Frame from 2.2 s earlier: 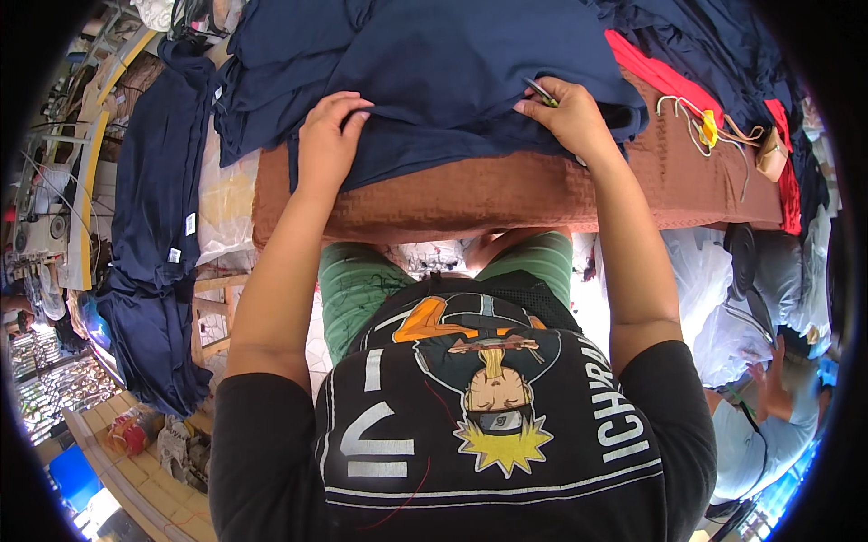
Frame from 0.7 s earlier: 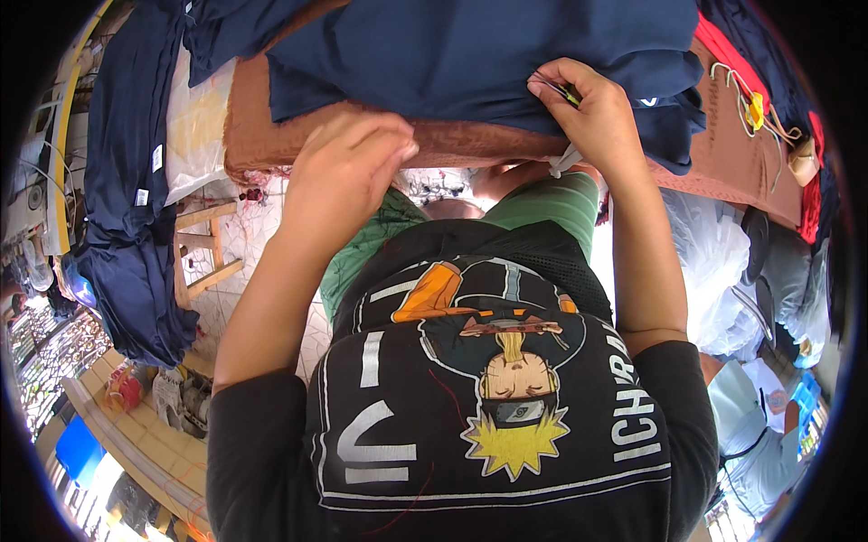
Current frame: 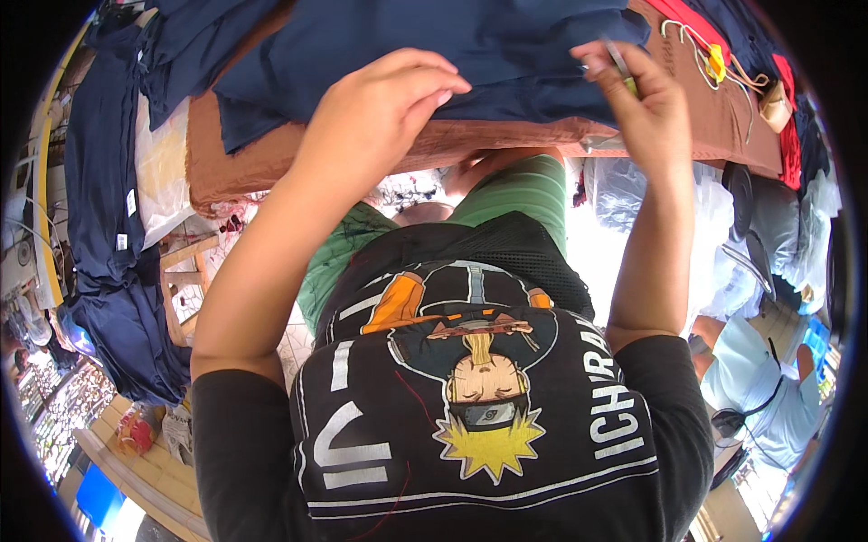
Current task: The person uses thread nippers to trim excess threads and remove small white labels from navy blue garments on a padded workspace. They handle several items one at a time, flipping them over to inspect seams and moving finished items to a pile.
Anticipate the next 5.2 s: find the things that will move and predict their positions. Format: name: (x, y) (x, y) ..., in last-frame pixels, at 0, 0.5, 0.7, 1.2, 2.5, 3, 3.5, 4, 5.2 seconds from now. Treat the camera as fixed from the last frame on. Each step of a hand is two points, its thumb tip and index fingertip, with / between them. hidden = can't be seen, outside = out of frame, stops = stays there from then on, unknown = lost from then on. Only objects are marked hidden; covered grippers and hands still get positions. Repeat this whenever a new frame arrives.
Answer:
yellow-green thread nippers: (621, 65) (558, 130) (561, 127) (573, 117) (558, 110) (566, 108) (561, 121) (571, 115) (557, 135)
navy shirt with chest logo: (448, 57) (465, 63) (478, 57) (478, 56) (458, 51) (467, 44) (467, 52) (462, 43) (469, 46)
left hand: (444, 99)/(454, 87) (449, 124)/(445, 108) (465, 115)/(465, 93) (522, 126)/(534, 95) (521, 80)/(503, 86) (501, 101)/(489, 87) (513, 119)/(507, 97) (519, 99)/(508, 96) (495, 110)/(492, 92)
right hand: (587, 61)/(579, 52) (524, 130)/(531, 117) (527, 129)/(531, 117) (543, 113)/(540, 113) (541, 118)/(549, 99) (546, 120)/(553, 100) (534, 121)/(530, 118) (558, 128)/(565, 106) (534, 141)/(541, 127)

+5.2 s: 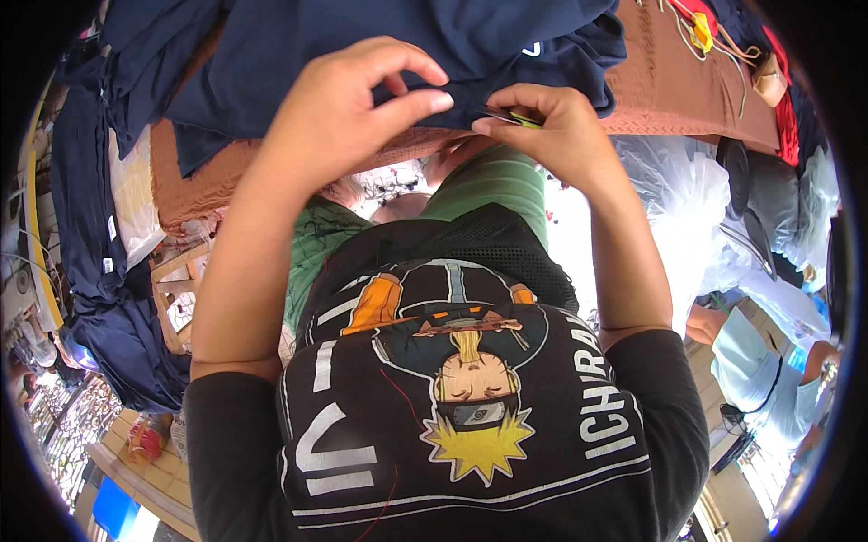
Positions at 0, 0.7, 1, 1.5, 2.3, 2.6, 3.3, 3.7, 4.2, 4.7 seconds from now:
yellow-green thread nippers: (515, 118) (498, 131) (520, 93) (503, 99) (514, 94) (521, 96) (494, 105) (553, 114) (544, 111) (482, 102)
navy shirt with chest logo: (407, 34) (403, 43) (401, 42) (397, 43) (401, 41) (403, 42) (402, 41) (426, 50) (426, 50) (401, 49)
left hand: (431, 100)/(429, 80) (444, 96)/(444, 98) (446, 93)/(443, 93) (450, 91)/(445, 92) (458, 113)/(454, 94) (441, 98)/(443, 91) (442, 102)/(442, 96) (392, 137)/(348, 173) (370, 92)/(345, 121) (423, 111)/(413, 95)
right hand: (489, 126)/(498, 111) (494, 135)/(487, 118) (501, 105)/(508, 84) (491, 106)/(502, 88) (487, 102)/(487, 103) (495, 103)/(495, 97) (500, 117)/(504, 90) (528, 123)/(541, 102) (513, 116)/(524, 99) (459, 111)/(469, 97)

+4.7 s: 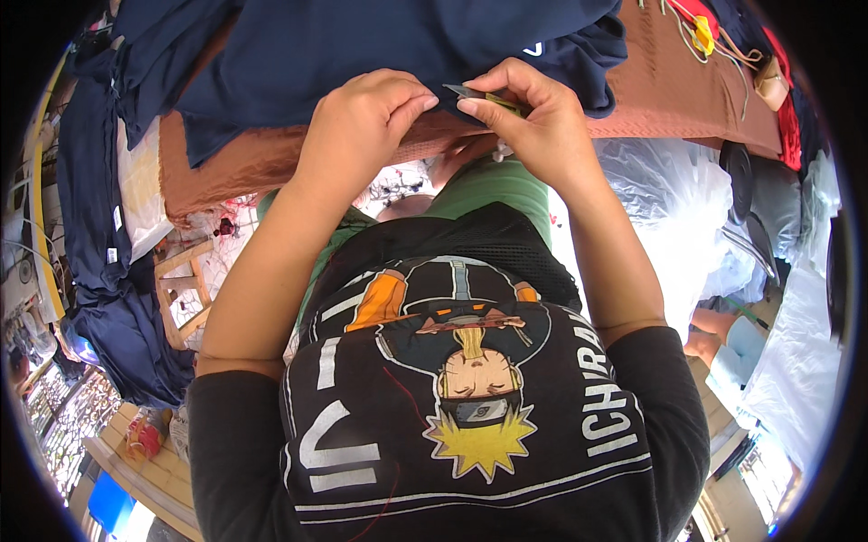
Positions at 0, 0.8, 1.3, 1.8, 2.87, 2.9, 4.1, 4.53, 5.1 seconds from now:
yellow-green thread nippers: (486, 99) (477, 131) (471, 134) (482, 119) (589, 14) (599, 8) outside (561, 15) (500, 40)
navy shirt with chest logo: (407, 47) (398, 61) (399, 62) (405, 29) (396, 34) (396, 34) outside outside outside
left hand: (429, 108)/(419, 92) (413, 163)/(413, 150) (416, 164)/(413, 152) (402, 74)/(403, 79) (298, 64)/(326, 89) (338, 69)/(353, 73) (416, 47)/(428, 30) (421, 44)/(417, 28) (443, 50)/(437, 33)
right hand: (464, 107)/(474, 94) (467, 141)/(471, 119) (461, 142)/(464, 122) (458, 125)/(468, 102) (570, 27)/outside (602, 19)/outside outside outside (491, 50)/(497, 11)

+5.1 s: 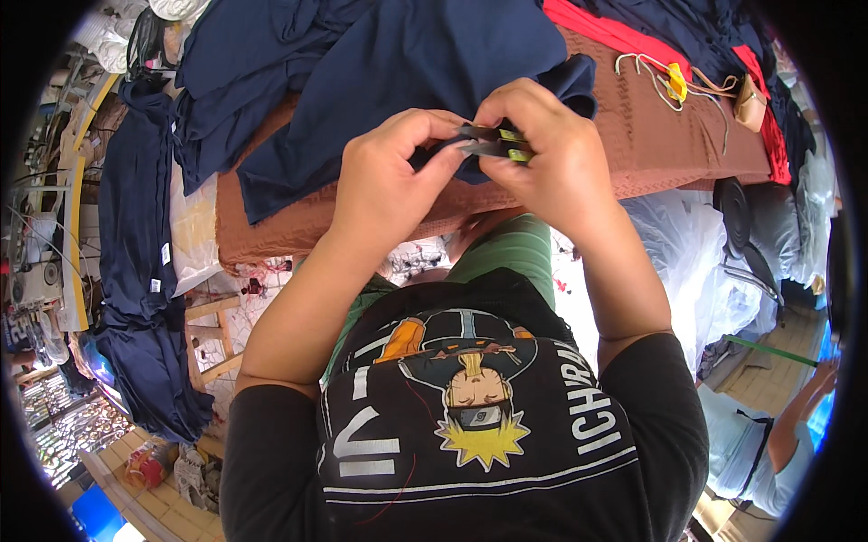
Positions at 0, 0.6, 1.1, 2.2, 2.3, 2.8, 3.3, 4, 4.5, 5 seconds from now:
yellow-green thread nippers: (494, 142) (525, 134) (508, 138) (525, 136) (521, 142) (510, 150) (655, 68) (618, 111) (628, 129) (628, 129)
navy shirt with chest logo: (420, 75) (419, 76) (422, 78) (418, 83) (419, 84) (416, 90) (424, 101) (424, 101) (402, 90) (353, 4)
left hand: (456, 150)/(452, 136) (439, 144)/(451, 136) (447, 153)/(453, 143) (451, 161)/(460, 153) (452, 165)/(462, 156) (457, 180)/(469, 168) unknown
right hand: (488, 149)/(491, 121) (517, 150)/(518, 118) (503, 149)/(503, 124) (515, 153)/(511, 131) (512, 160)/(504, 136) (505, 173)/(493, 152) (639, 55)/(635, 37) (614, 98)/(623, 88) (582, 131)/(584, 115) unknown

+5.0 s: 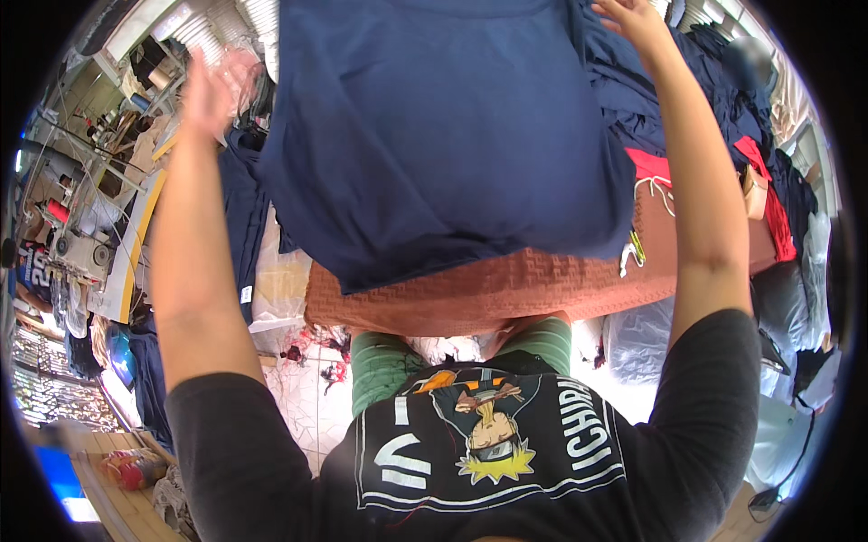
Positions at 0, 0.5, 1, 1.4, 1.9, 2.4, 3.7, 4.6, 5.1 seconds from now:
navy shirt with chest logo: (448, 149) (440, 197) (423, 181) (248, 295) (96, 390) (171, 384) stops
left hand: (200, 50)/(245, 45) (344, 205)/(358, 213) (208, 171)/(222, 151) (54, 388)/(56, 370) (86, 491)/(85, 490) (316, 445)/(319, 442) (456, 357)/(456, 357) outside (478, 417)/(492, 407)
right hand: outside (578, 211)/(587, 216) (675, 85)/(654, 83) unknown

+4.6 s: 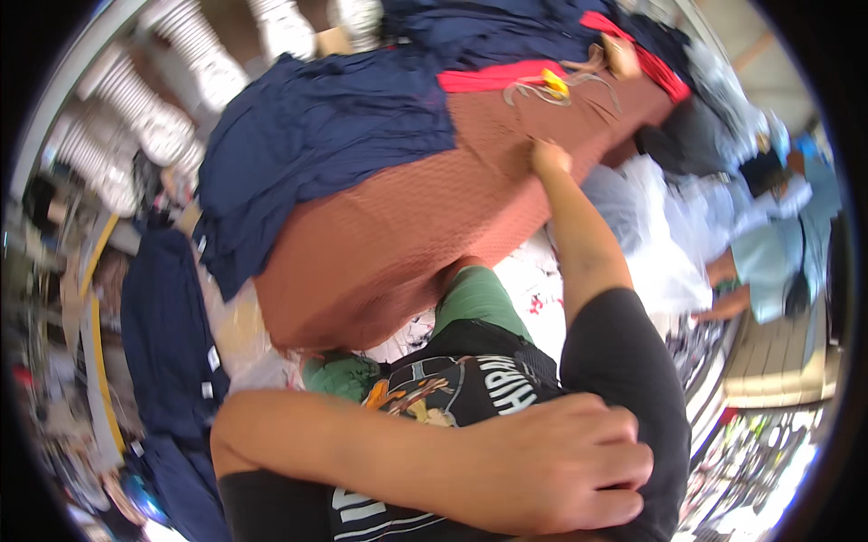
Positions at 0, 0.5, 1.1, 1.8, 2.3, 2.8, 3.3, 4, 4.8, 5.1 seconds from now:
yellow-green thread nippers: (529, 144) (529, 144) (539, 150) (537, 138) (393, 40) (387, 37) (368, 18) (362, 92) (397, 52) (366, 69)
navy shirt: (319, 129) (319, 129) (319, 129) (319, 129) (319, 129) (317, 116) (305, 94) (320, 138) (367, 151) (361, 155)
left hand: (603, 524)/(623, 504) (473, 307)/(480, 293) (390, 358)/(402, 370) (398, 338)/(396, 340) (350, 222)/(345, 212) (212, 172)/(216, 174) (193, 92)/(198, 105) (259, 167)/(246, 161) (279, 169)/(275, 185) (319, 188)/(320, 187)
right hand: (535, 149)/(534, 151) (538, 148)/(547, 148) (572, 155)/(572, 158) (563, 138)/(570, 140) (424, 87)/(438, 76) (443, 96)/(445, 94) (388, 46)/(396, 45) (395, 133)/(392, 108) (457, 81)/(456, 73) (435, 100)/(419, 99)

